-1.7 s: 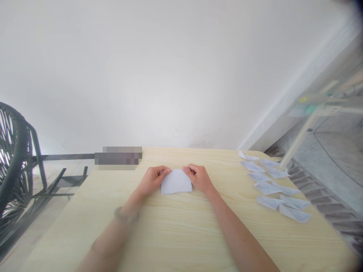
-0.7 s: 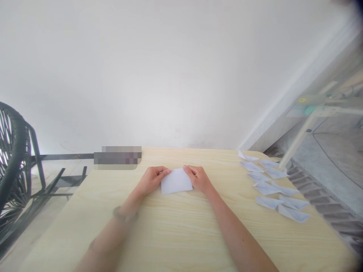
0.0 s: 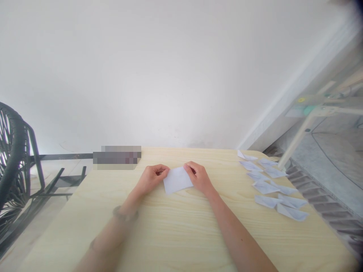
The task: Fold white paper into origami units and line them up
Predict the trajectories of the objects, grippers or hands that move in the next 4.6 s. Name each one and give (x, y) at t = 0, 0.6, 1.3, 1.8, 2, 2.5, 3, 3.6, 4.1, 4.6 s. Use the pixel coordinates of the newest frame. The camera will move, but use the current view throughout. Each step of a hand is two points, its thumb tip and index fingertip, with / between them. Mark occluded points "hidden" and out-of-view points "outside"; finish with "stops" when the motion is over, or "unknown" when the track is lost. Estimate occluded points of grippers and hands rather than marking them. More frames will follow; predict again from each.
white folded paper: (178, 180) (177, 180) (175, 186) (169, 182) (170, 182) (181, 172) (174, 181) stops
left hand: (169, 171)/(171, 174) (162, 168)/(170, 170) (174, 174)/(176, 179) (166, 171)/(169, 175) (167, 172)/(169, 176) (161, 171)/(165, 175) (171, 173)/(172, 170) stops
right hand: (187, 167)/(184, 172) (187, 166)/(185, 172) (184, 175)/(180, 178) (187, 170)/(184, 173) (184, 170)/(181, 173) (193, 163)/(191, 167) (185, 169)/(183, 173) (184, 173)/(178, 169) (186, 174)/(176, 171) (186, 175)/(176, 173)

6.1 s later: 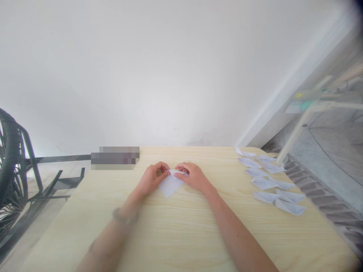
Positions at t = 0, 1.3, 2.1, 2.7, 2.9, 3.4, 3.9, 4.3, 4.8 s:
white folded paper: (171, 183) (172, 188) (172, 187) (174, 191) (172, 188) (171, 190) (172, 191) (172, 190) (173, 188)
left hand: (170, 172)/(170, 171) (174, 174)/(174, 179) (174, 172)/(173, 179) (176, 176)/(175, 182) (172, 173)/(172, 179) (173, 175)/(171, 181) (175, 176)/(173, 185) (174, 175)/(167, 185) (174, 175)/(167, 185)
right hand: (177, 175)/(176, 171) (179, 176)/(179, 179) (179, 174)/(185, 182) (178, 176)/(177, 180) (179, 174)/(182, 181) (179, 175)/(182, 181) (178, 176)/(180, 181) (179, 173)/(187, 181) (180, 172)/(188, 179)

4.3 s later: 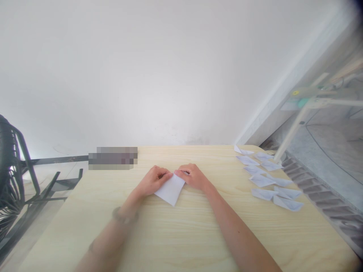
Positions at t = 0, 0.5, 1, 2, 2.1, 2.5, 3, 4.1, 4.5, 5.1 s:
white folded paper: (171, 189) (171, 187) (172, 186) (173, 184) (173, 184) (173, 185) (173, 185) (172, 188) (169, 187) (169, 180)
left hand: (172, 174)/(166, 184) (172, 174)/(165, 184) (170, 174)/(167, 184) (169, 172)/(169, 175) (169, 172)/(170, 175) (169, 171)/(169, 175) (168, 172)/(169, 175) (173, 174)/(173, 178) (169, 173)/(169, 177) (165, 168)/(167, 167)
right hand: (177, 172)/(186, 179) (178, 171)/(187, 178) (180, 170)/(179, 175) (180, 171)/(178, 174) (180, 172)/(178, 174) (180, 172)/(178, 174) (180, 172)/(177, 174) (179, 175)/(175, 177) (182, 174)/(174, 173) (182, 168)/(179, 166)

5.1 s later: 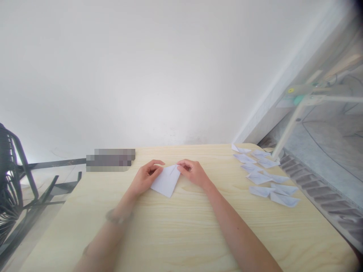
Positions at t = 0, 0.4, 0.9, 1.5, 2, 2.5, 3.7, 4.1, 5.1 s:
white folded paper: (167, 181) (172, 177) (170, 165) (173, 163) stops
left hand: (162, 169)/(165, 168) (163, 173)/(168, 171) (163, 171)/(167, 168) (169, 177)/(173, 169) (169, 177)/(173, 169) (169, 177)/(177, 169) (171, 178)/(176, 171) (170, 179)/(176, 171) (169, 179)/(174, 174)
right hand: (180, 168)/(176, 167) (181, 166)/(177, 160) (175, 174)/(173, 174) (181, 166)/(179, 166) (181, 167)/(181, 168) (180, 164)/(181, 165) (187, 167)/(182, 158) (189, 166)/(182, 159) (178, 169)/(180, 163)

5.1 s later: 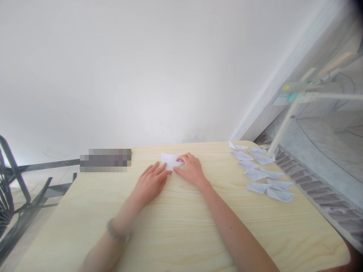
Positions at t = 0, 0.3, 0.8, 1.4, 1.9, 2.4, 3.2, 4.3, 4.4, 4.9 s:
left hand: (166, 178)/(171, 173) (166, 178)/(171, 173) (165, 179)/(172, 173) (165, 178)/(172, 173) (165, 178)/(172, 172) (165, 178)/(172, 174) (165, 178)/(173, 170) (165, 173)/(172, 169) (165, 171)/(168, 165) (165, 170)/(164, 161)
right hand: (176, 168)/(177, 162) (176, 168)/(178, 162) (176, 168)/(178, 162) (175, 168)/(178, 162) (175, 169)/(178, 162) (179, 166)/(178, 161) (183, 164)/(179, 158) (177, 164)/(176, 158) (177, 165)/(175, 159) (176, 168)/(175, 160)

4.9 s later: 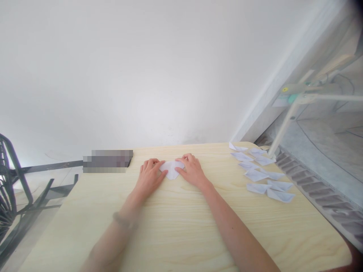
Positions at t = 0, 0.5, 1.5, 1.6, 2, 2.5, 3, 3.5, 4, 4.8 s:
left hand: (166, 171)/(166, 162) (167, 171)/(166, 161) (167, 171)/(166, 161) (167, 171)/(165, 161) (166, 171)/(166, 166) (166, 170)/(165, 162) (166, 171)/(166, 163) (166, 172)/(168, 160) (165, 171)/(166, 169) (165, 173)/(168, 171)
right hand: (177, 169)/(176, 161) (177, 168)/(176, 160) (177, 168)/(175, 159) (177, 168)/(175, 159) (177, 168)/(174, 163) (177, 166)/(178, 159) (181, 164)/(178, 159) (182, 163)/(177, 160) (180, 169)/(176, 168) (177, 171)/(173, 171)

